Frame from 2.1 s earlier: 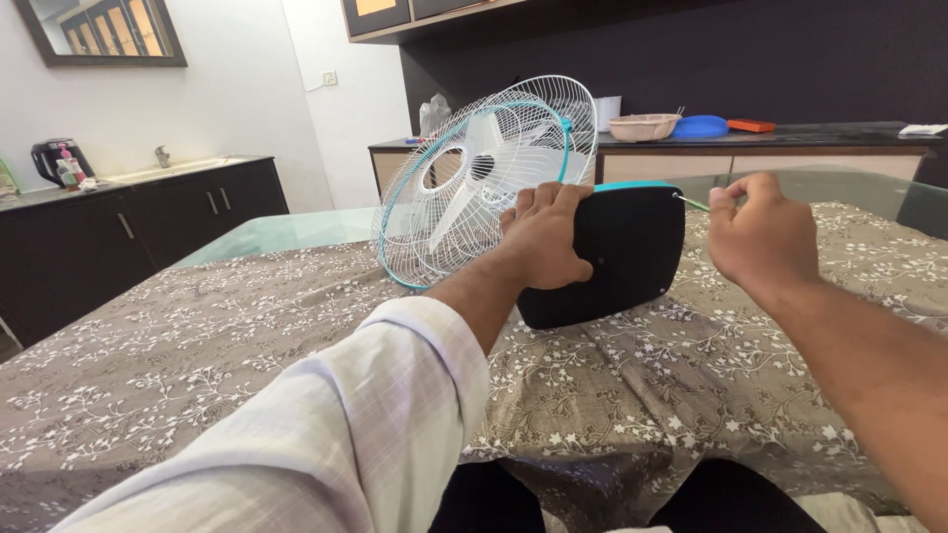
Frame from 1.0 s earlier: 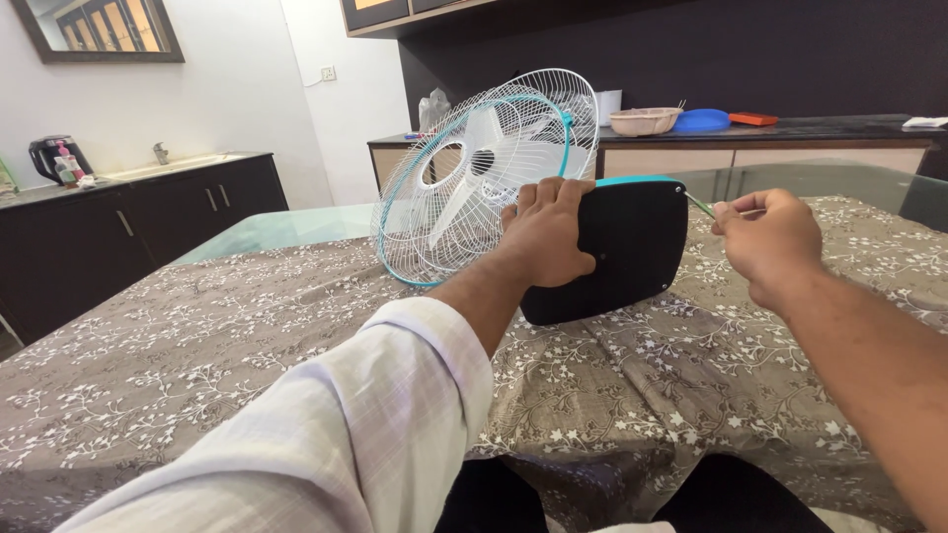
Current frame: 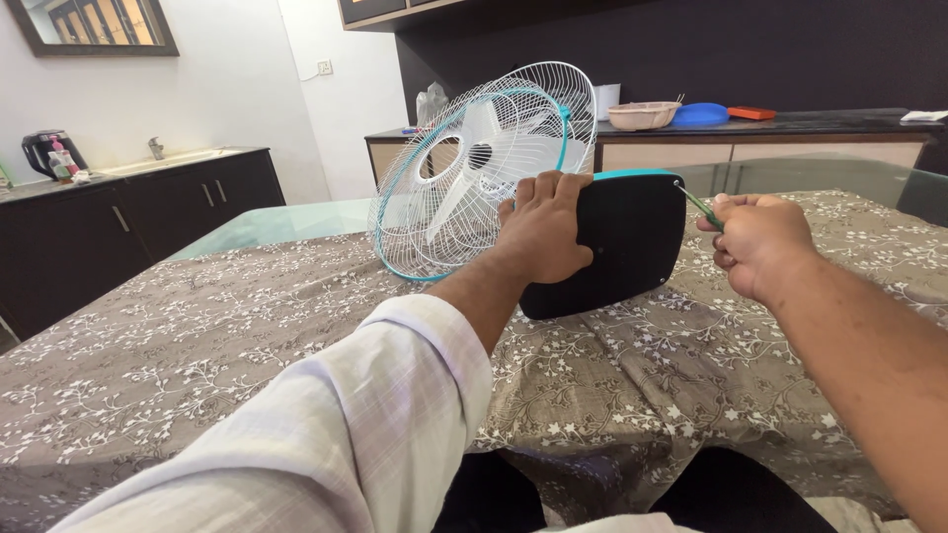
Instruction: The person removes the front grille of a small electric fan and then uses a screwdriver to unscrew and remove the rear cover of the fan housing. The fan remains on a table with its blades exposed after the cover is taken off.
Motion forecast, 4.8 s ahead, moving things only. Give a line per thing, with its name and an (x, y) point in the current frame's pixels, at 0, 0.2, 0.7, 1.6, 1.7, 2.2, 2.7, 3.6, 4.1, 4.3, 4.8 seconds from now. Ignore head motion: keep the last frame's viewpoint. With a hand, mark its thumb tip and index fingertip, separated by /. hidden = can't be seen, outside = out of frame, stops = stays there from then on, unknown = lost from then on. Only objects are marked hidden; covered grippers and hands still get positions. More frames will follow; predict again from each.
green-handled screwdriver: (713, 218) (712, 216) (711, 212) (710, 204) (709, 198) (710, 199) (705, 196) (714, 200) (713, 291) (713, 327) (713, 327)
right hand: (717, 199)/(714, 208) (720, 197)/(715, 205) (712, 194)/(713, 204) (713, 189)/(721, 199) (715, 186)/(728, 195) (715, 190)/(727, 199) (712, 191)/(725, 202) (711, 217)/(721, 202) (659, 302)/(672, 281) (674, 198)/(675, 202) (682, 176)/(680, 184)

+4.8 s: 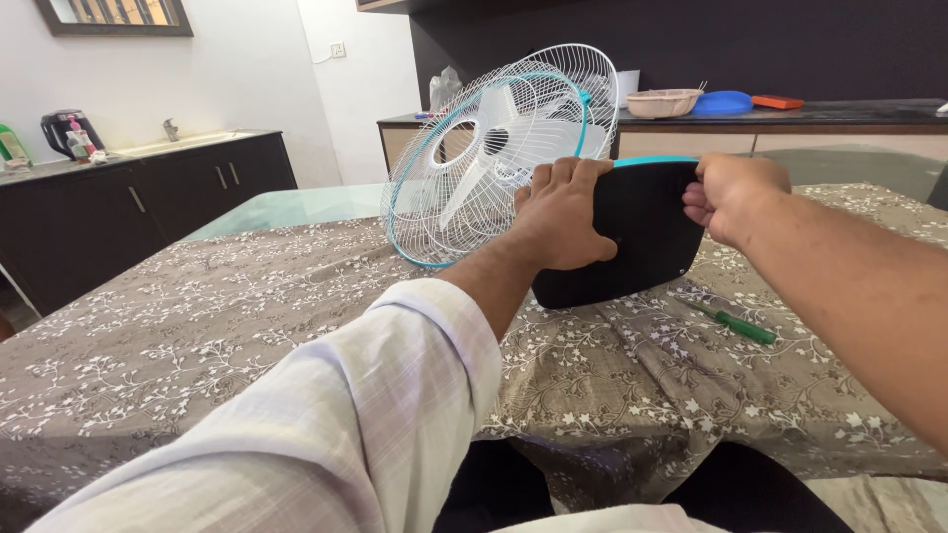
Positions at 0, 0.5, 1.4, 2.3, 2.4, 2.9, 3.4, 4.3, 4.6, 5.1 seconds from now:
right hand: (704, 168)/(701, 176) (694, 176)/(710, 187) (709, 169)/(695, 174) (706, 175)/(711, 181) (703, 174)/(710, 180) (708, 167)/(695, 176) (696, 188)/(697, 195) (704, 165)/(698, 172) (699, 165)/(707, 178) (701, 178)/(710, 177)

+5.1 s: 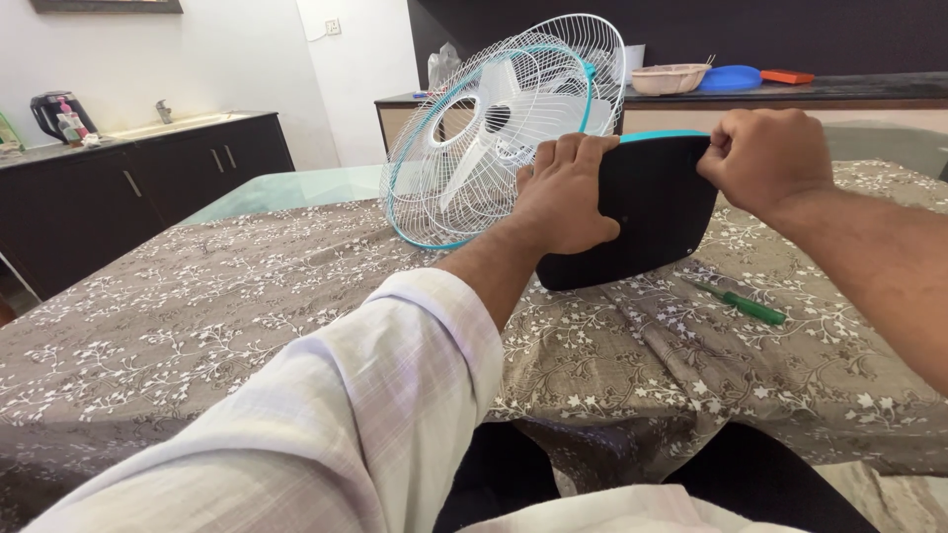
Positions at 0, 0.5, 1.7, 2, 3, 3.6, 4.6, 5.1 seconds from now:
right hand: (710, 153)/(719, 152) (717, 145)/(702, 151) (707, 154)/(717, 167) (712, 151)/(720, 156) (707, 154)/(711, 169) (705, 157)/(698, 170) (617, 307)/(613, 313) (612, 305)/(610, 307)

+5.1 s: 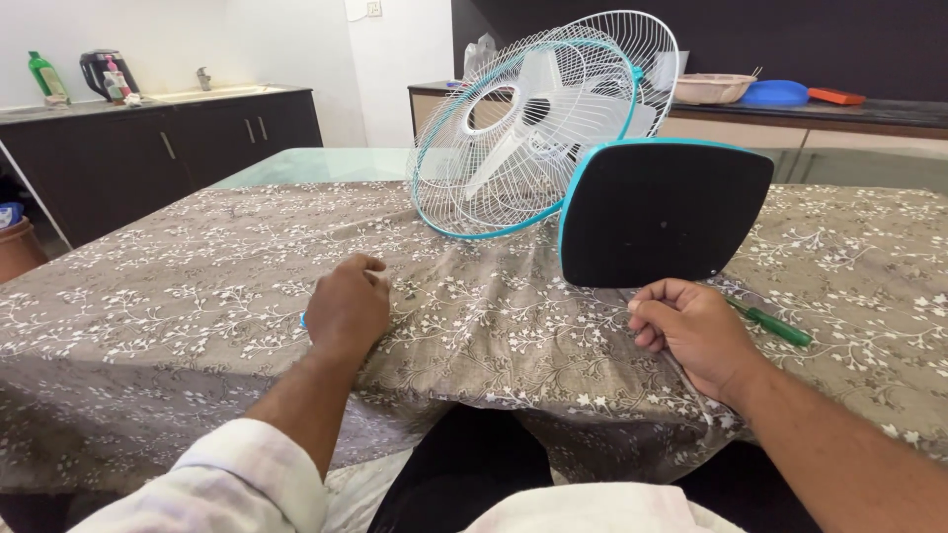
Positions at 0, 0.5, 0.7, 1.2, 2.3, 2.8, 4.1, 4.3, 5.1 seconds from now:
white and teal table fan with black base: (661, 201) (661, 201) (661, 201) (661, 201) (662, 203) (662, 189) (680, 192) (678, 194) (663, 205)
green-handled screwdriver: (764, 320) (764, 320) (764, 320) (748, 315) (744, 286) (751, 284) (739, 293) stops
left hand: (385, 282)/(379, 269) (394, 293)/(390, 279) (397, 294)/(389, 279) (405, 284)/(394, 266) (601, 261)/(571, 277) (593, 248)/(583, 243) (592, 247)/(601, 261) (591, 248)/(600, 261) (580, 250)/(559, 234)
right hand: (636, 307)/(633, 308) (638, 305)/(634, 307) (643, 302)/(640, 303) (739, 325)/(749, 305) (757, 261)/(741, 260) (770, 262)/(744, 259) (742, 306)/(736, 302) stops

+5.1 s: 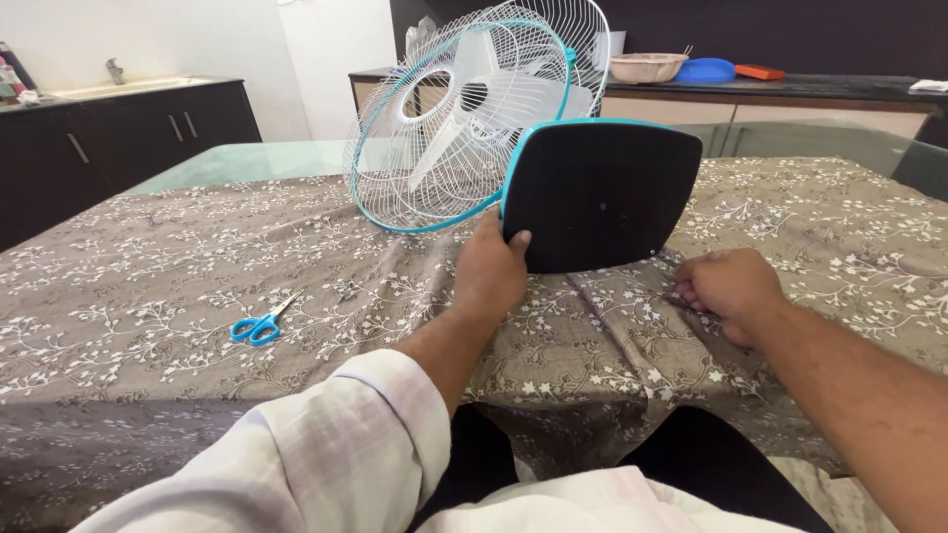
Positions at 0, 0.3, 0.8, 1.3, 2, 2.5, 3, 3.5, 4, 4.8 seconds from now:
green-handled screwdriver: (674, 265) (678, 261) (682, 261) (697, 269) (690, 254) (683, 255) stops
left hand: (524, 234)/(503, 219) (518, 243)/(491, 223) stops
right hand: (683, 273)/(676, 280) (688, 269)/(681, 277) (693, 265)/(682, 271) (700, 261)/(683, 268) (690, 265)/(688, 257) (692, 254)/(688, 255) (688, 255)/(702, 249) (681, 259)/(714, 237) (693, 256)/(703, 249) (690, 250)/(716, 240)

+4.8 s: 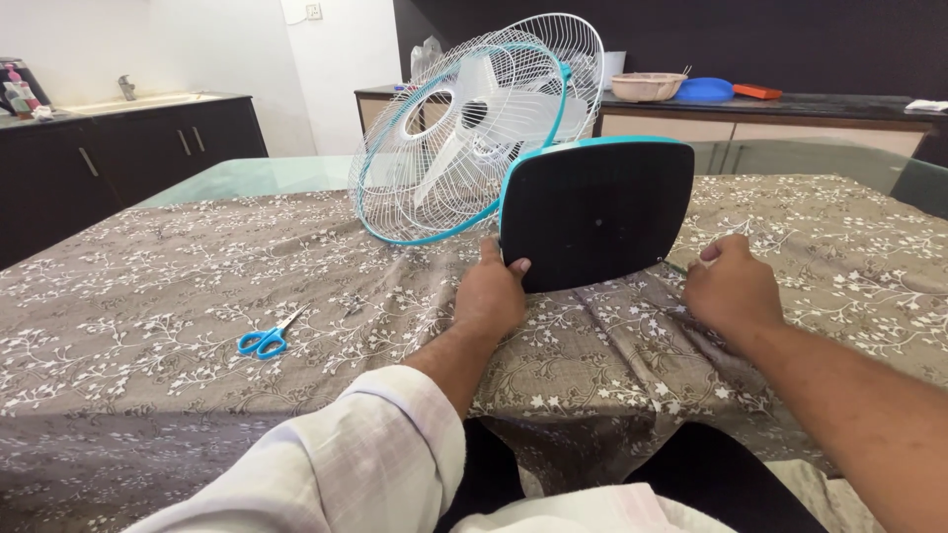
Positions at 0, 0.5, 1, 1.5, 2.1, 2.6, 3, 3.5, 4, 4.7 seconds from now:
green-handled screwdriver: (683, 272) (680, 296) (745, 280) (780, 295) stops
right hand: (690, 265)/(716, 256) (689, 274)/(709, 260) (755, 263)/(773, 268) (676, 264)/(681, 263) (662, 258)/(658, 267) (657, 264)/(669, 283) (654, 271)/(674, 272) (662, 261)/(668, 286) (664, 259)/(670, 288) (662, 256)/(669, 279)

